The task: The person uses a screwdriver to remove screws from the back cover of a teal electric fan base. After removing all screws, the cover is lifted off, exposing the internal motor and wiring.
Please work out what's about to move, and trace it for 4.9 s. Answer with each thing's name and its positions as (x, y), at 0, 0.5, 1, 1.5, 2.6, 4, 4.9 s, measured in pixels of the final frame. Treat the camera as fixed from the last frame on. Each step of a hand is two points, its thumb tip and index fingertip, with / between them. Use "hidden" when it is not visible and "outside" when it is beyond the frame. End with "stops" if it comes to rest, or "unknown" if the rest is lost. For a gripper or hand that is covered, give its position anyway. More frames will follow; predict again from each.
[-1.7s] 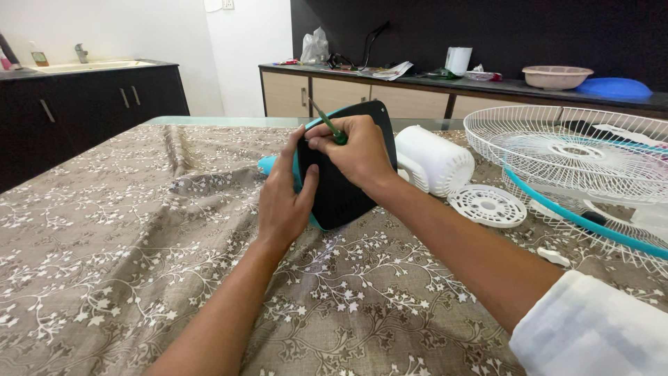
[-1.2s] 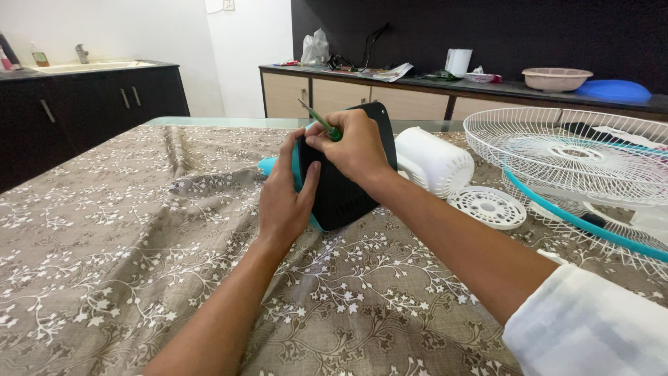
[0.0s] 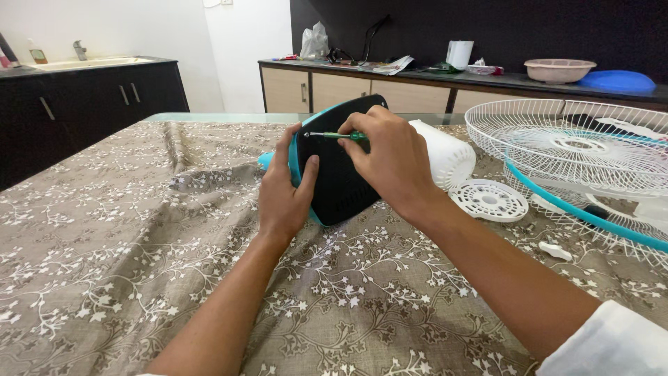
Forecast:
green-handled screwdriver: (338, 136) (337, 137) (329, 136) (317, 135) (323, 138) (331, 135) (317, 136)
right hand: (340, 142)/(345, 133) (337, 142)/(341, 135) (332, 142)/(335, 134) (319, 133)/(343, 133) (328, 133)/(351, 149) (336, 139)/(350, 138) (320, 136)/(342, 137)

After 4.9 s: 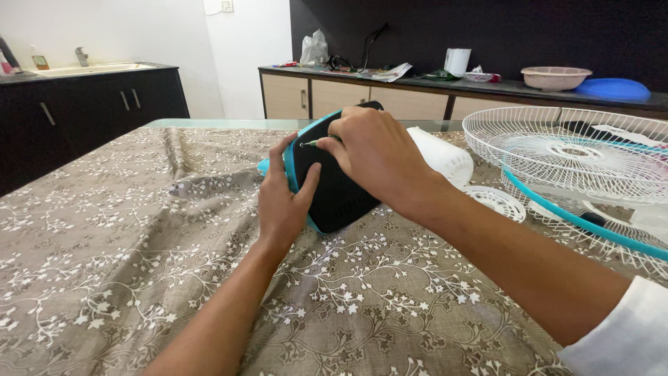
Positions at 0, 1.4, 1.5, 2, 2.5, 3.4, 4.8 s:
green-handled screwdriver: (316, 143) (338, 142) (333, 143) (330, 138) (316, 143) (313, 144) (420, 180)
right hand: (319, 143)/(341, 144) (322, 147)/(341, 137) (330, 150)/(338, 136) (334, 146)/(334, 133) (323, 141)/(340, 148) (321, 146)/(329, 141) (411, 204)/(417, 196)

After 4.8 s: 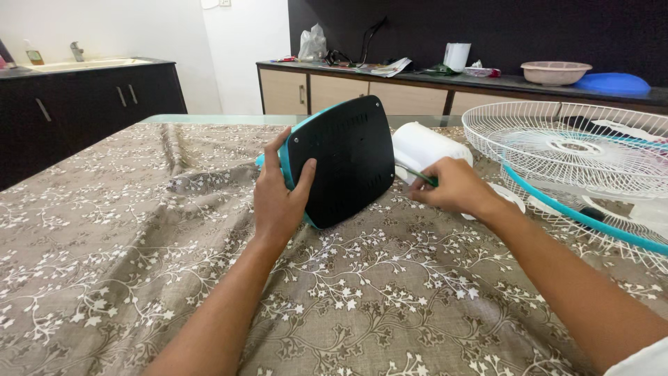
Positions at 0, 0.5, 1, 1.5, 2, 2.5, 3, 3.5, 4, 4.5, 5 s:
teal electric fan with black base cover: (339, 162) (340, 161) (339, 162) (340, 161) (340, 161) (343, 159) (349, 154) (359, 154) (359, 147) stops
green-handled screwdriver: (420, 175) (424, 203) (423, 203) (427, 213) (443, 214) (436, 217) (406, 206) (393, 190) (393, 183) (388, 181) (380, 182)
small silver screw: (295, 139) (296, 140) (296, 140) (297, 140) (298, 137) (302, 134) (313, 117) (338, 116) (340, 97) (338, 98) (335, 100)
left hand: (313, 160)/(285, 129) (313, 159)/(285, 127) (312, 160)/(286, 130) (313, 161)/(285, 130) (318, 160)/(287, 123) (327, 172)/(298, 172) (335, 204)/(292, 154) (356, 214)/(317, 150) (352, 198)/(312, 141) (350, 198)/(313, 142) (346, 200)/(311, 151)
right hand: (410, 199)/(417, 191) (416, 228)/(416, 216) (418, 222)/(419, 213) (425, 246)/(422, 236) (443, 249)/(445, 240) (444, 247)/(442, 238) (394, 227)/(388, 220) (371, 206)/(366, 201) (370, 196)/(365, 195) (365, 194)/(360, 193) (358, 195)/(352, 194)

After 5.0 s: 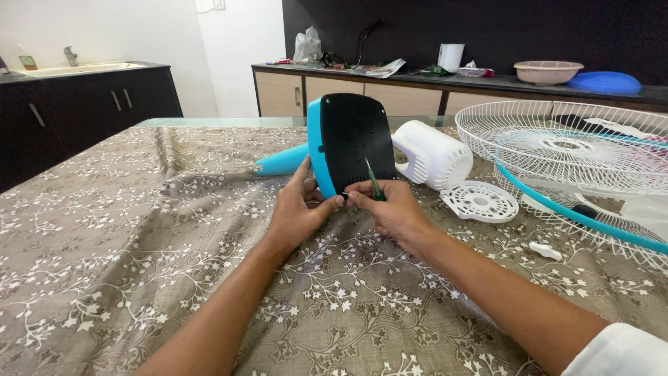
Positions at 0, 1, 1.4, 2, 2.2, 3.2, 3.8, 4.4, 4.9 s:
green-handled screwdriver: (375, 183) (374, 184) (368, 186) (364, 187) (376, 192) (369, 197) (352, 198) (355, 215) (336, 214)
small silver screw: (329, 101) (329, 103) (327, 103) (325, 104) (322, 103) (322, 103) (319, 106) (309, 126) (308, 126)
small silver screw: (345, 194) (347, 197) (345, 196) hidden hidden (339, 196) (334, 197) (329, 211) (327, 211)
left hand: (340, 201)/(306, 152) (340, 203)/(312, 155) (340, 203)/(313, 155) (344, 200)/(307, 155) (341, 196)/(306, 154) (331, 181)/(307, 155) (329, 182)/(309, 157) (331, 197)/(321, 190) (330, 195)/(317, 195)
right hand: (353, 196)/(347, 194) (352, 193)/(350, 194) (349, 192)/(349, 194) (360, 193)/(369, 190) (375, 201)/(376, 188) (375, 205)/(369, 193) (357, 199)/(359, 197) (354, 224)/(354, 214) (339, 216)/(350, 226)

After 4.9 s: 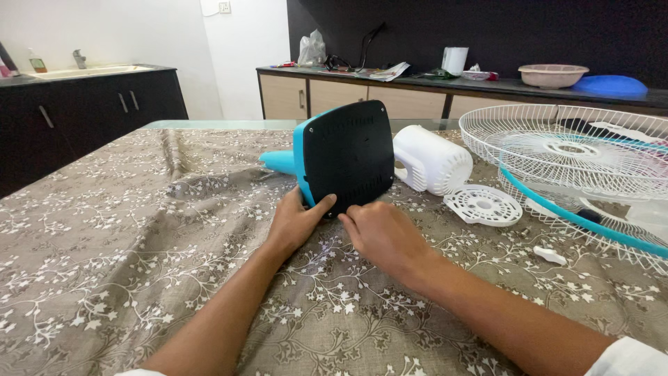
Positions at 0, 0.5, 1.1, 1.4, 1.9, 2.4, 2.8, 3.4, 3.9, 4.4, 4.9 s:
green-handled screwdriver: (339, 216) (345, 216) (344, 219) (353, 226) (346, 217) (347, 219) (348, 218) (341, 215) (352, 221) (342, 216) (340, 218)
left hand: (333, 198)/(320, 198) (327, 216)/(319, 192) stops
right hand: (342, 219)/(353, 228) (347, 227)/(354, 219) (349, 216)/(354, 225) (354, 240)/(363, 222) (348, 223)/(360, 226) (352, 213)/(355, 235) (356, 228)/(355, 216) (345, 212)/(351, 218) (348, 237)/(356, 215) (349, 226)/(354, 221) (343, 217)/(351, 229)

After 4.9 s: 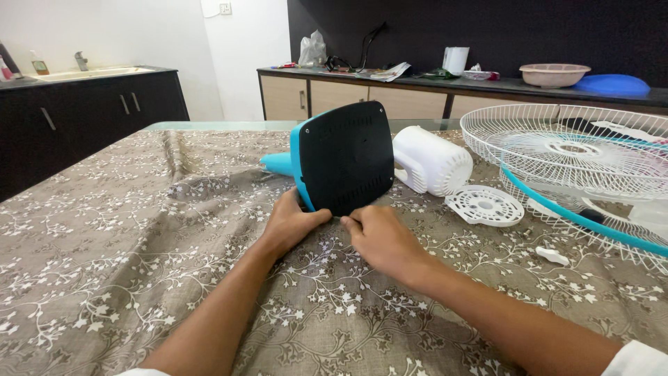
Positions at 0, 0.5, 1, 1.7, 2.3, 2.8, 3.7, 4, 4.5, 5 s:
teal electric fan with black base cover: (343, 158) (343, 158) (344, 157) (346, 157) (345, 157) (341, 156) (330, 159) (324, 168) (323, 168) (334, 165)
green-handled screwdriver: (340, 218) (340, 217) (346, 214) (345, 217) (339, 218) (360, 216) (409, 186) (407, 190) (407, 191) (421, 182)
small silver screw: (307, 131) (306, 129) (307, 125) (306, 129) (306, 130) (301, 128) (285, 115) (271, 130) (269, 132) (276, 127)
small silver screw: hidden hidden (326, 211) (323, 214) (322, 214) hidden hidden (284, 221) stops
left hand: (328, 214)/(316, 197) (327, 214)/(315, 194) (329, 220)/(322, 188) (327, 221)/(316, 197) (328, 223)/(315, 194) (327, 215)/(312, 186) (292, 198)/(287, 179) (293, 178)/(285, 182) (288, 169)/(269, 167) (290, 166)/(278, 162)
right hand: (343, 217)/(351, 229) (343, 219)/(351, 224) (345, 219)/(350, 215) (342, 218)/(346, 218) (340, 216)/(345, 220) (358, 225)/(360, 218) (387, 191)/(392, 196) (383, 200)/(389, 196) (381, 204)/(387, 191) (388, 185)/(404, 186)

